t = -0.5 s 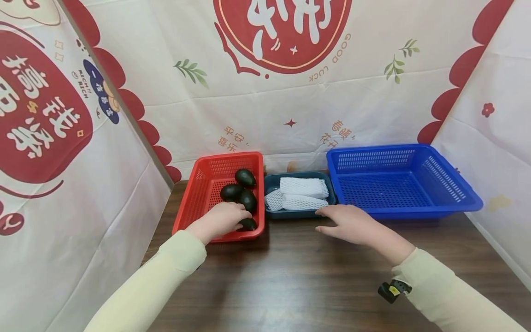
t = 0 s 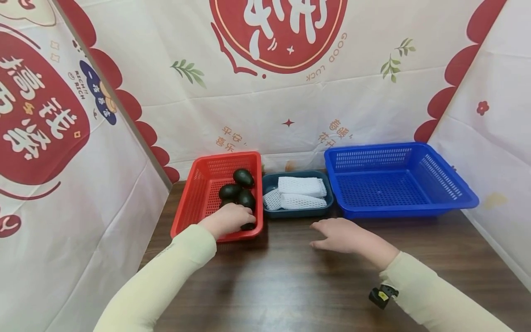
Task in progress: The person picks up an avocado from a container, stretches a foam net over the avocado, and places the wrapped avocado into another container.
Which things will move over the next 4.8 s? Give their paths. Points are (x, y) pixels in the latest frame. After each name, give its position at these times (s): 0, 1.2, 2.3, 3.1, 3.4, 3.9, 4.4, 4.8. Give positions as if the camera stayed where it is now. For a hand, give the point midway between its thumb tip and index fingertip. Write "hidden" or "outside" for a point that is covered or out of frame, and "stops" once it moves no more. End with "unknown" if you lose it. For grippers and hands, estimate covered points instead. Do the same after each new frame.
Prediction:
dark green avocado: (247, 225) (244, 221) (276, 214) (290, 216) (294, 217) (300, 229) stops
left hand: (259, 230) (257, 224) (289, 213) (303, 215) (306, 216) (306, 229) (305, 229) (301, 228)
right hand: (320, 236) (312, 235) (296, 217) (306, 218) (311, 219) (319, 229) (316, 228) (313, 229)

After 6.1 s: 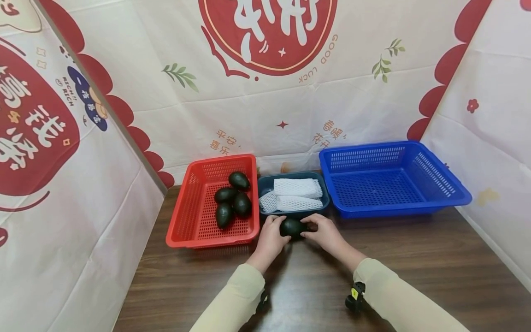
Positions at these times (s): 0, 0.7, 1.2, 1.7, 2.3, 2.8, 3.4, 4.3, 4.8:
white foam net sleeve: (299, 204) (299, 204) (299, 204) (290, 203) (290, 205) (289, 211) (298, 218) (303, 219) (316, 223)
left hand: (297, 226) (304, 226) (294, 219) (289, 217) (290, 209) (293, 211) (294, 217) (294, 216) (301, 223)
right hand: (309, 228) (309, 215) (306, 207) (305, 204) (306, 201) (306, 207) (307, 221) (315, 219) (329, 223)

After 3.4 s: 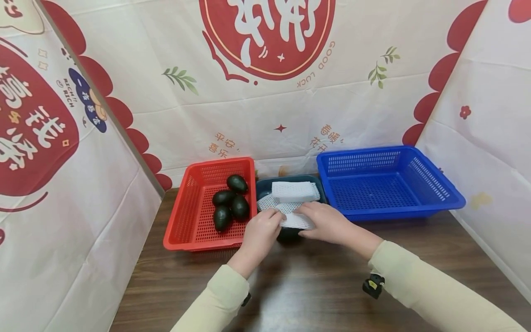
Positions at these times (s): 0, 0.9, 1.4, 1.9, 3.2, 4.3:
dark green avocado: (289, 234) (289, 234) (291, 229) (292, 230) (283, 222) (279, 216)
white foam net sleeve: (296, 219) (301, 220) (314, 224) (318, 228) (323, 215) (308, 211)
left hand: (292, 220) (292, 218) (298, 226) (296, 230) (289, 223) (286, 217)
right hand: (304, 223) (313, 222) (326, 226) (329, 230) (332, 218) (313, 214)

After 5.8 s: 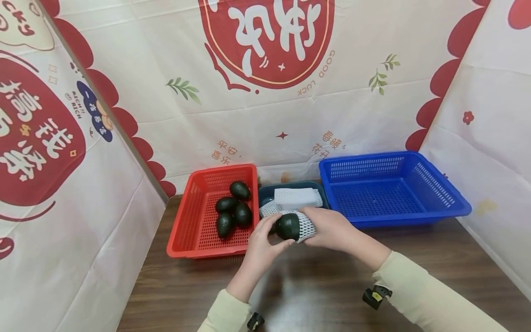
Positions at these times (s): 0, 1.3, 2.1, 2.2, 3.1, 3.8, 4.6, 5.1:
dark green avocado: (290, 227) (291, 232) (296, 236) (295, 238) (290, 231) (287, 232) (292, 226) (287, 218)
white foam net sleeve: (305, 226) (298, 233) (302, 237) (302, 238) (288, 223) (284, 223) (289, 217) (285, 211)
left hand: (297, 226) (300, 230) (290, 219) (292, 220) (286, 206) (286, 207) (290, 205) (283, 202)
right hand: (305, 228) (298, 235) (297, 237) (297, 238) (297, 241) (295, 238) (302, 230) (303, 223)

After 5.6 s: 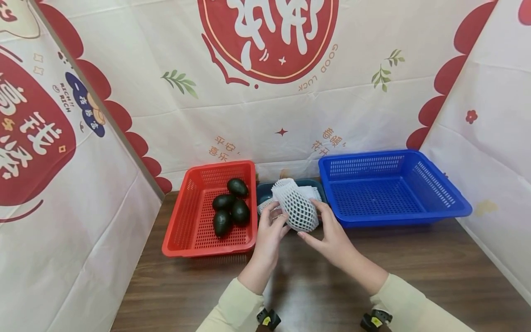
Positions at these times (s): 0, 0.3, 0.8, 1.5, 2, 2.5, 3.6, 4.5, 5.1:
dark green avocado: (301, 214) (313, 216) (343, 207) (361, 197) (352, 202) (348, 204) hidden hidden (351, 206)
white foam net sleeve: (297, 207) (311, 211) (338, 205) (360, 189) (350, 195) (346, 197) hidden hidden (349, 201)
left hand: (292, 207) (306, 213) (334, 218) (356, 219) stops
right hand: (313, 216) (320, 214) (350, 204) (372, 186) (361, 195) (360, 203) unknown

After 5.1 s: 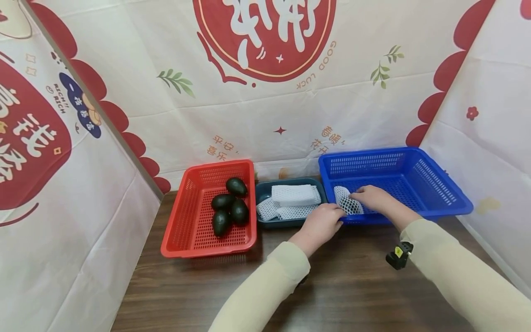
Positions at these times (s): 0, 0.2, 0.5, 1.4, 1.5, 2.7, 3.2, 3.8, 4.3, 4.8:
dark green avocado: (221, 223) (221, 223) (221, 223) (221, 223) (221, 223) (221, 223) (222, 230) (225, 221) (235, 208) (255, 212)
left hand: (352, 218) (343, 216) (328, 212) (280, 220) (271, 221) (240, 218) (239, 217) (235, 222) (247, 205) (266, 208)
right hand: (361, 195) (356, 195) (347, 197) (324, 219) (320, 223) (313, 241) (314, 242) (311, 241) (303, 232) (297, 228)

